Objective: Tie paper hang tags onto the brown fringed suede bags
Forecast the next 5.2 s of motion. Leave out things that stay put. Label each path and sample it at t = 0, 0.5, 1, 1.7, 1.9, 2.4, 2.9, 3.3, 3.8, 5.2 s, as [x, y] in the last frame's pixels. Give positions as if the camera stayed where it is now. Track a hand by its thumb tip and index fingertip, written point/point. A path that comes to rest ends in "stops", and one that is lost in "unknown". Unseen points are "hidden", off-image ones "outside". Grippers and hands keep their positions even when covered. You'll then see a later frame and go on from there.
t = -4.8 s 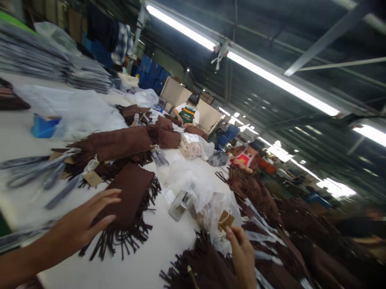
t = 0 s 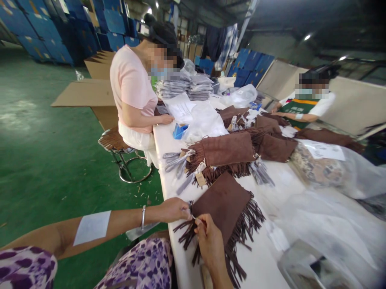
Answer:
brown paper hang tag: hidden [203, 272] [200, 270] [196, 267] [195, 267] [197, 266] hidden hidden hidden [186, 227]
brown fringed suede bag: [222, 207] [219, 204] [220, 203] [219, 201] [218, 200] [217, 205] stops
left hand: [189, 216]/[183, 218] [183, 215]/[181, 218] [182, 215]/[182, 216] [187, 206]/[183, 207] [190, 200]/[191, 202] [179, 217]/[182, 215] [184, 215]/[183, 218] [171, 226]/[172, 227] [170, 236]/[170, 238] [180, 225]/[178, 229]
right hand: [201, 220]/[198, 224] [196, 218]/[193, 223] [195, 215]/[192, 218] [191, 214]/[188, 214] [193, 213]/[190, 213] [192, 212]/[190, 214] [192, 214]/[190, 213] [190, 227]/[189, 224] [181, 223]/[177, 230] [179, 235]/[175, 242]

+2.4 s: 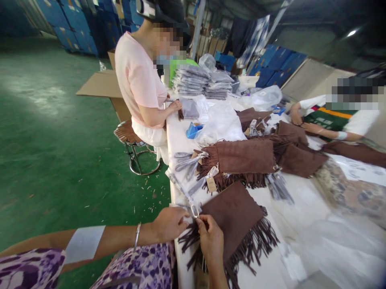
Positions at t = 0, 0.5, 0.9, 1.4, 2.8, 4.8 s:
brown paper hang tag: [201, 279] hidden hidden hidden [194, 235] [192, 220]
left hand: [186, 223]/[190, 220] [192, 220]/[191, 224] [179, 231]/[179, 232] [177, 242]/[176, 244] [188, 232]/[185, 235] [188, 215]/[184, 224]
right hand: [201, 219]/[198, 221] [201, 222]/[198, 220] [198, 237]/[197, 232] [189, 230]/[184, 235] [185, 241]/[181, 248] [186, 229]/[181, 236]

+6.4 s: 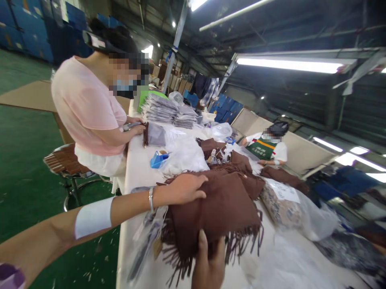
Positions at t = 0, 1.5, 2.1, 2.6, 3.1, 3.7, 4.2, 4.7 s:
brown paper hang tag: [157, 247] hidden hidden hidden [188, 225] [193, 227] [197, 228] [200, 233]
brown fringed suede bag: [214, 210] [203, 191] [204, 197] [220, 211] [234, 219] [236, 213] [239, 212] [240, 212]
stack of brown fringed bags: [203, 203] [203, 203] [211, 199] [220, 194] [229, 205] [231, 204] stops
left hand: [204, 197]/[205, 185] [207, 187]/[206, 172] [214, 197]/[213, 177] [220, 223]/[222, 194] [241, 218]/[239, 196] [240, 209]/[236, 189] [210, 185]/[212, 185] [206, 186]/[207, 185]
right hand: [202, 235]/[209, 227] [191, 255]/[203, 246] [211, 206]/[213, 207] unknown

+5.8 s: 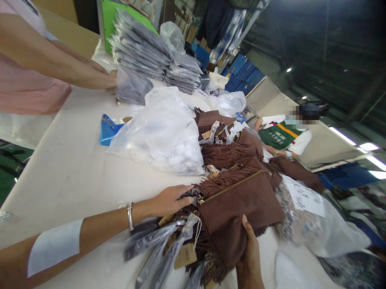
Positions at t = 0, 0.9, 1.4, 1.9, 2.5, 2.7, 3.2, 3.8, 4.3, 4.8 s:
brown paper hang tag: [186, 256] [203, 229] [208, 221] [210, 212] [214, 210] hidden hidden hidden hidden hidden
brown fringed suede bag: [239, 213] [237, 189] [235, 180] [234, 171] [232, 171] [233, 173] [232, 173] [231, 176] [237, 229] [252, 217]
stack of brown fringed bags: [235, 225] [231, 200] [230, 190] [229, 182] [228, 181] [229, 183] [229, 182] [226, 188] [232, 232] [247, 224]
large white plastic bag: [163, 136] [163, 136] [163, 136] [163, 136] [163, 136] [163, 136] [151, 129] stops
left hand: [193, 201]/[196, 188] [194, 216]/[195, 183] [193, 218]/[195, 185] [193, 220]/[198, 188] [191, 206]/[196, 187] [187, 181]/[199, 171] [189, 167]/[188, 167] [230, 174]/[215, 157] [228, 218]/[227, 191] [204, 173]/[202, 174]
right hand: [243, 218]/[237, 213] [239, 192]/[235, 190] [238, 184]/[234, 182] [236, 177]/[232, 175] [239, 174]/[240, 176] [229, 182]/[249, 179] [213, 194]/[226, 184] [233, 188]/[228, 185] unknown

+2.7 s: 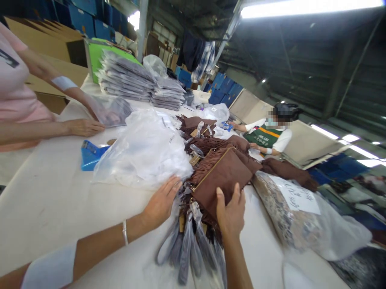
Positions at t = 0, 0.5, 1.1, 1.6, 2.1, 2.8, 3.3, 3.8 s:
brown fringed suede bag: [223, 181] [221, 181] [222, 184] [231, 241] [246, 226] [235, 201] [227, 183] [228, 188]
stack of brown fringed bags: [220, 192] [220, 191] [219, 197] [227, 245] [242, 234] [234, 210] [227, 192] [225, 205]
large white plastic bag: [147, 151] [137, 150] [150, 147] stops
left hand: [174, 196]/[186, 184] [177, 181]/[177, 181] [217, 183]/[204, 167] [216, 231]/[216, 201] [194, 186]/[192, 186] [168, 196]/[169, 199] [166, 200]/[167, 204] unknown
right hand: [217, 191]/[236, 185] [203, 206]/[215, 194] [223, 197]/[219, 194] unknown

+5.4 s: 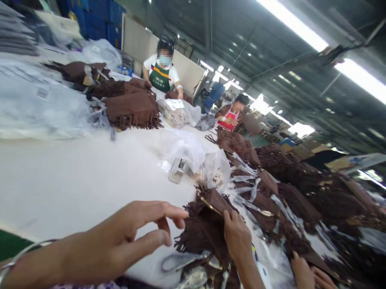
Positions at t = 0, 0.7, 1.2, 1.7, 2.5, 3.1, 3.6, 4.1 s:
brown fringed suede bag: [211, 221] [111, 190] [122, 169] [117, 166] [113, 168] [110, 169] stops
brown paper hang tag: hidden hidden hidden hidden hidden hidden [225, 180] [191, 192]
left hand: [157, 237]/[170, 214] [96, 203]/[113, 207] [113, 176]/[117, 177] [102, 195]/[101, 173] unknown
right hand: [232, 223]/[224, 215] [118, 193]/[114, 183] [121, 223]/[122, 210] [117, 194]/[115, 183] [154, 186]/[148, 185] [219, 179]/[218, 179] [229, 184]/[230, 184] [195, 195]/[197, 193]

